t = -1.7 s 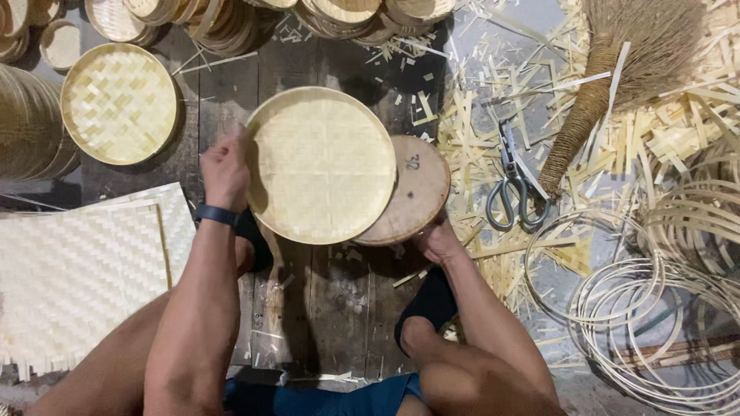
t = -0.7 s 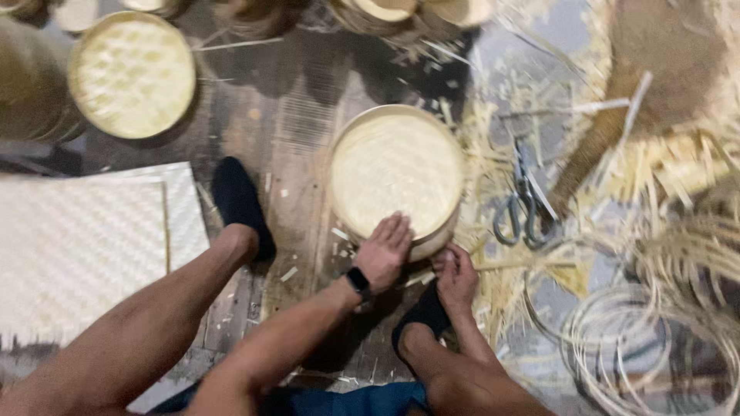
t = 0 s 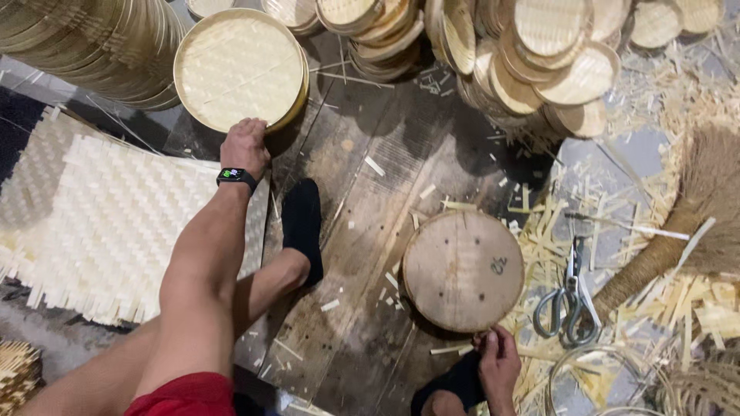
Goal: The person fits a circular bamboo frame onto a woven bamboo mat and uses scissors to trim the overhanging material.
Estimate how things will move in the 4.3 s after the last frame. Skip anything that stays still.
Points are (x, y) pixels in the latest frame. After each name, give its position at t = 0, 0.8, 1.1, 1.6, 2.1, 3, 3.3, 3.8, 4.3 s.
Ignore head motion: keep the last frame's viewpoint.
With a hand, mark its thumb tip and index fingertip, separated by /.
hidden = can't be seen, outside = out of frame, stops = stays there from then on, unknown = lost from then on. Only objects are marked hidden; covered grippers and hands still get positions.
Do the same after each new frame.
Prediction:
round woven bamboo tray: (239, 72) (259, 69) stops
woven bamboo mat: (145, 229) (145, 229) (133, 223) (175, 192) (464, 271) (475, 272) (479, 271) (490, 280) (490, 280)
thin bamboo hoop: (610, 393) (610, 393) (610, 393) (610, 393) (610, 393) (610, 393) (610, 393) (610, 393) (624, 415)
left hand: (260, 145)/(265, 123) (258, 146)/(228, 115) (223, 229)/(172, 193) (219, 192)/(212, 185) (429, 334)/(463, 328) (407, 253)/(387, 224) (436, 328)/(427, 337) (430, 327)/(431, 327) (448, 380)/(442, 363)
right hand: (492, 334)/(490, 326) (489, 331)/(491, 323) (485, 329)/(489, 321) (510, 333)/(512, 323) (505, 312)/(513, 305) (510, 311)/(516, 307) (511, 310)/(518, 306) (553, 391)/(572, 395) (562, 412)/(563, 407)

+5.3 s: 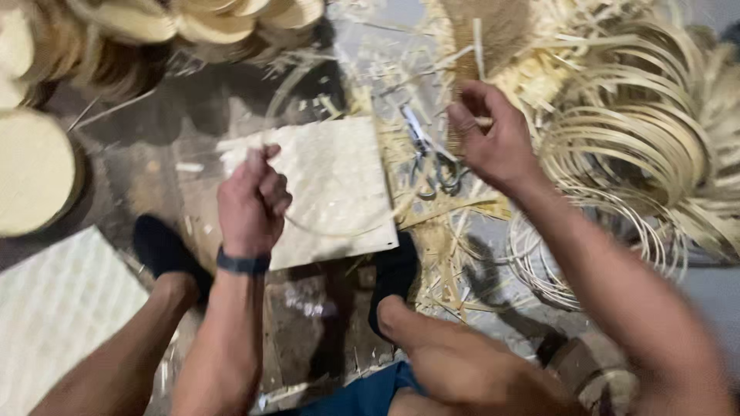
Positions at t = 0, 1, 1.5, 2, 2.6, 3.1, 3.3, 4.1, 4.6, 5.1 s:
thin bamboo hoop: (368, 144) (327, 205) (309, 169) (318, 157) (314, 185) (313, 188) stops
left hand: (256, 153)/(280, 165) (252, 155)/(251, 177) (215, 167)/(232, 180) (220, 173)/(245, 177) (249, 202)/(246, 195) (252, 201)/(245, 192) (254, 199)/(247, 196) (255, 207)/(249, 204) (280, 152)/(274, 135) (290, 137)/(290, 130)
right hand: (448, 107)/(459, 85) (374, 134)/(401, 161) (387, 131)/(376, 157) (403, 137)/(389, 158) (375, 177)/(375, 171) (369, 181)/(373, 176) (369, 183)/(374, 176) (372, 187)/(379, 181) (291, 259)/(286, 213) (288, 225)/(292, 191)

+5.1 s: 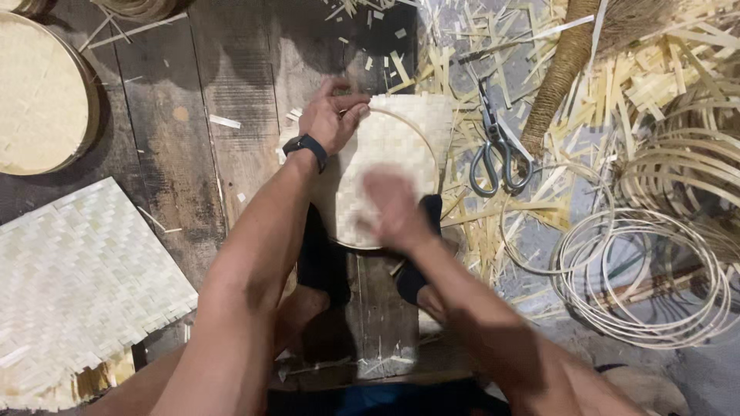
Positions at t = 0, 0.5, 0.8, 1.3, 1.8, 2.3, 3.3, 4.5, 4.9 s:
round wooden mold: hidden hidden hidden hidden hidden (386, 178) (363, 175) (361, 188) (364, 193)
woven bamboo mat: (376, 168) (379, 180) (375, 172) (381, 178) (385, 193) (387, 181) (367, 181) (361, 194) (363, 198)
thin bamboo hoop: (375, 176) (376, 182) (374, 174) (381, 179) (385, 194) (387, 183) (362, 181) (359, 192) (362, 196)
metal scissors: (496, 144) (496, 144) (496, 144) (496, 144) (496, 144) (496, 144) (491, 180) (433, 175) (432, 166)
left hand: (366, 107)/(366, 97) (367, 106)/(362, 113) (344, 102)/(336, 117) (294, 146)/(291, 143) (312, 174)/(311, 177) (275, 165)/(296, 166) (404, 190)/(328, 150) (399, 208)/(346, 146) (397, 221)/(355, 150)
right hand: (348, 216)/(359, 177) (411, 112)/(412, 136) (427, 123)/(424, 137) (540, 147)/(546, 148) (454, 209)/(462, 193) (476, 182)/(467, 177) (478, 206)/(484, 200) (446, 186)/(456, 177) (440, 177)/(455, 172)

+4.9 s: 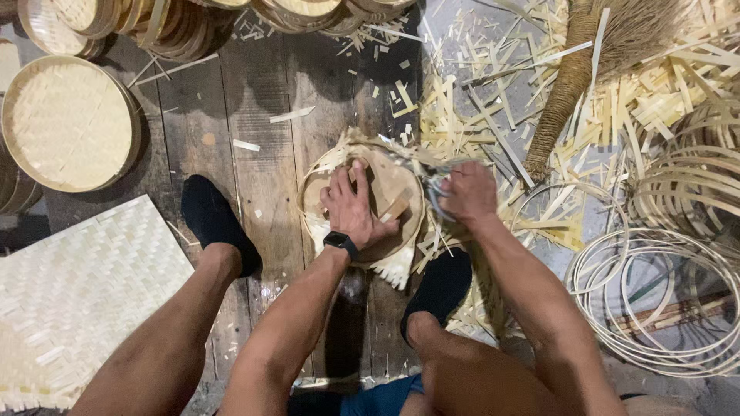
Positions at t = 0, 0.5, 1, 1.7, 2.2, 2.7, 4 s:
metal scissors: (432, 176) (436, 179) (448, 184) (426, 179) (425, 172) (425, 175) (412, 171)
left hand: (397, 228)/(355, 161) (388, 237)/(376, 166) (405, 206)/(403, 190) (416, 228)/(406, 215) (402, 217)/(374, 185) (393, 237)/(383, 192) (378, 252)/(398, 220)
right hand: (441, 186)/(456, 181) (457, 182)/(464, 182) (465, 192)/(471, 185) (445, 197)/(455, 187) (447, 188)/(459, 177) (449, 184)/(460, 187) (436, 180)/(449, 171)

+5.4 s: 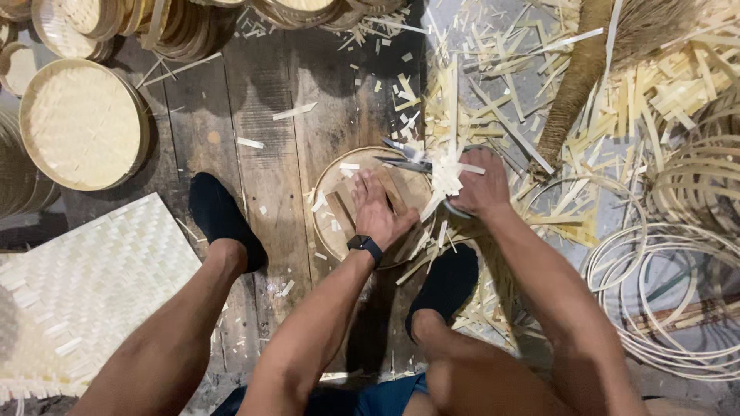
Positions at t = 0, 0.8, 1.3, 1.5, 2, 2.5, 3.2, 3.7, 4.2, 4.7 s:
round wooden mold: (373, 207) (379, 214) (379, 214) (379, 214) (379, 214) (380, 218) (371, 191) (418, 222) (418, 195) (437, 203)
woven bamboo mat: (373, 207) (378, 214) (378, 214) (378, 214) (378, 214) (380, 218) (371, 194) (400, 186) (309, 173) (367, 185)
thin bamboo hoop: (373, 207) (371, 209) (382, 213) (379, 216) (379, 217) (379, 219) (370, 196) (399, 191) (308, 173) (366, 186)
metal scissors: (430, 169) (500, 143) (517, 144) stops
left hand: (412, 211)/(368, 174) (411, 232)/(386, 176) (402, 157)/(379, 155) (403, 158)/(382, 154) (327, 195)/(321, 197) (321, 208)/(322, 209) (331, 226)/(327, 211) (354, 193)/(362, 179) (221, 143)/(236, 153) (305, 136)/(311, 139)
right hand: (450, 197)/(464, 173) (495, 156)/(510, 142) (438, 210)/(441, 206) (434, 209)/(438, 211) (432, 229)/(436, 227) (442, 228)/(438, 226) (431, 220)/(437, 210) (423, 222)/(417, 206) (448, 217)/(437, 188) (446, 221)/(433, 220)

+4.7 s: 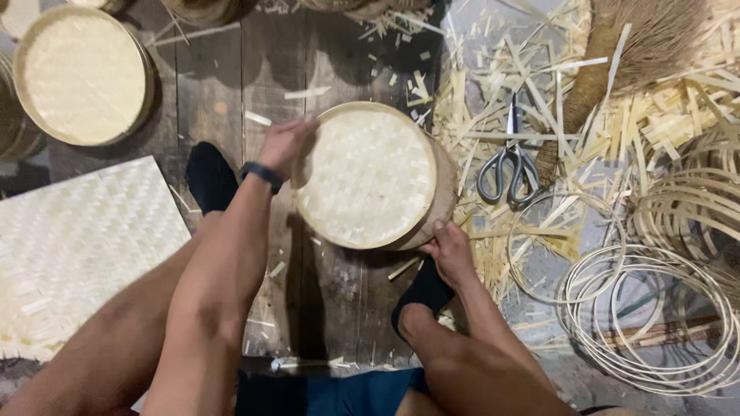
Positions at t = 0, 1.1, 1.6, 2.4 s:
round wooden mold: (430, 202) (392, 185) stops
woven bamboo mat: (365, 176) (145, 83) (42, 76) (39, 78)
thin bamboo hoop: (365, 176) (144, 83) (41, 76) (39, 78)
left hand: (311, 119)/(315, 123) (189, 177)/(191, 152) (124, 145)/(113, 118) (136, 157)/(76, 140)
right hand: (437, 219)/(424, 218) (443, 223)/(434, 233) stops

